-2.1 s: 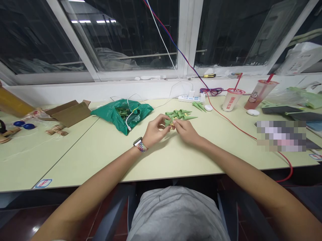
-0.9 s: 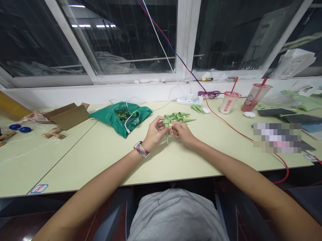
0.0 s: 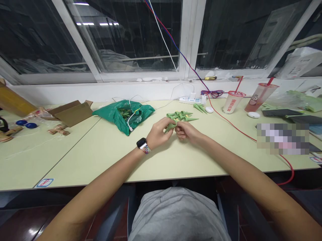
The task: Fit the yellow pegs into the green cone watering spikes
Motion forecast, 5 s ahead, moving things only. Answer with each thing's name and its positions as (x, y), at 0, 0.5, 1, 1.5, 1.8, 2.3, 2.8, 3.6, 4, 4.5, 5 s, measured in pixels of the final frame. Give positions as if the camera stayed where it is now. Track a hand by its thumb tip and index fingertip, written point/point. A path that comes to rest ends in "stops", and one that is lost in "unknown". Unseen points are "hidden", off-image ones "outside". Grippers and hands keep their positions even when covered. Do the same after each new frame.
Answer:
green cone watering spike: (171, 126) (168, 130) (168, 131) (168, 130) (170, 128) (172, 127) (172, 128) (173, 122) (179, 116) (192, 116) (192, 116)
left hand: (173, 128)/(176, 126) (174, 127)/(171, 123) stops
right hand: (174, 124)/(181, 128) (174, 124)/(179, 129) (171, 123)/(177, 129) (173, 123)/(180, 129) (174, 121)/(180, 127) (177, 121)/(181, 128) (175, 123)/(179, 129) (173, 127)/(175, 123) (183, 116)/(183, 116) (198, 116)/(197, 115) (199, 117)/(195, 116)

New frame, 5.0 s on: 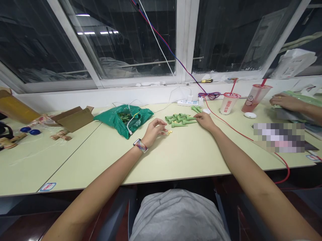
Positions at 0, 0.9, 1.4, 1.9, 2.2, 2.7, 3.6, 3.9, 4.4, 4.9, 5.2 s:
green cone watering spike: (195, 109) (195, 109) (195, 109) (195, 109) (195, 111) (196, 109) (159, 119) (145, 116) (145, 117) (146, 119) (146, 119)
small yellow peg: (170, 131) (170, 131) (170, 131) (170, 131) (170, 131) (170, 131) hidden hidden hidden (159, 134) (159, 132)
left hand: (166, 126)/(164, 125) (166, 127)/(165, 125) (166, 127)/(165, 126) (166, 127)/(165, 125) (166, 127)/(165, 125) (165, 127)/(163, 123) (159, 116)/(157, 116) (144, 111)/(141, 109) (144, 113)/(142, 111) (148, 113)/(147, 112) (148, 114)/(149, 110)
right hand: (197, 118)/(193, 118) (199, 114)/(196, 114) (198, 114)/(197, 117) (199, 115)/(197, 116) (201, 116)/(199, 117) (203, 112)/(202, 112) (168, 131)/(165, 132) (148, 144)/(147, 136) (156, 140)/(151, 140) (163, 136)/(156, 135) (159, 132)/(156, 133)

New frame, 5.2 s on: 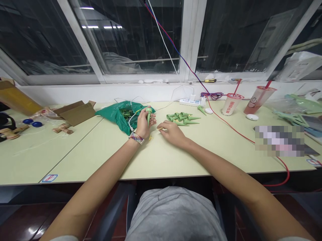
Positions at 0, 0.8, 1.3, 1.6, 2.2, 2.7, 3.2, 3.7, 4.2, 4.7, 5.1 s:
green cone watering spike: (148, 116) (159, 123) (158, 124) (158, 126) (159, 126) (159, 125) (157, 126) (155, 132) (155, 132) (156, 132) (162, 125)
small yellow peg: (160, 129) (163, 119) (163, 119) (161, 121) (161, 122) (162, 121) (160, 123) (157, 128) (158, 128) (157, 128) (163, 120)
left hand: (150, 111)/(151, 107) (162, 117)/(160, 117) (158, 113)/(160, 120) (157, 114)/(155, 123) (158, 114)/(156, 124) (157, 111)/(155, 122) (154, 110)/(156, 117) (154, 114)/(157, 122) (154, 115)/(155, 123) (154, 113)/(156, 123) (163, 116)/(163, 117)
right hand: (160, 130)/(157, 131) (163, 120)/(165, 121) (163, 119)/(165, 122) (160, 121)/(163, 124) (160, 122)/(162, 125) (163, 120)/(163, 120) (160, 122)/(161, 123) (157, 127)/(160, 129) (156, 128)/(160, 129) (156, 128)/(160, 129) (163, 118)/(165, 120)

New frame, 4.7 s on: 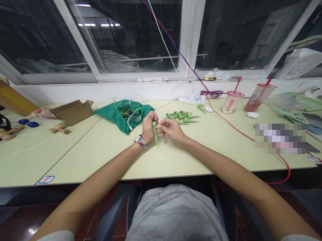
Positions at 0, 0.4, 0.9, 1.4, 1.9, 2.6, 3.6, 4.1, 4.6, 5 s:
green cone watering spike: (155, 131) (161, 124) (158, 122) (162, 124) (162, 124) (160, 124) (162, 125) stops
small yellow peg: (156, 127) (163, 119) (160, 118) (165, 120) (164, 121) (162, 122) hidden hidden hidden hidden
small yellow peg: hidden hidden hidden (171, 127) (173, 123) (170, 119) (167, 121) stops
left hand: (153, 112)/(155, 121) (163, 114)/(162, 115) (161, 115)/(161, 112) (167, 119)/(164, 114) (166, 119)/(163, 114) (164, 118)/(163, 114) (167, 121)/(165, 116) stops
right hand: (155, 127)/(159, 128) (162, 117)/(165, 119) (175, 124)/(173, 125) (174, 128)/(173, 128) (176, 124)/(173, 124) (172, 121)/(170, 120) (169, 120)/(169, 123) (168, 122)/(168, 124) (169, 124)/(169, 121) (169, 121)/(170, 124)

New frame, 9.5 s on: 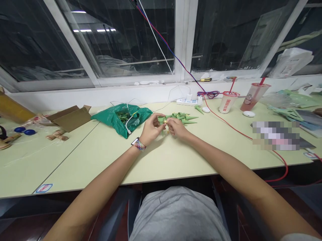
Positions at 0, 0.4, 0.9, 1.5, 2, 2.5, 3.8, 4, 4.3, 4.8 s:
left hand: (168, 125)/(165, 117) (164, 126)/(168, 120) (168, 124)/(166, 117) (167, 125)/(166, 117) (167, 127)/(167, 119) (169, 125)/(167, 117) (166, 123)/(162, 123) (166, 124)/(162, 124) (167, 123)/(163, 117) (165, 120)/(157, 118)

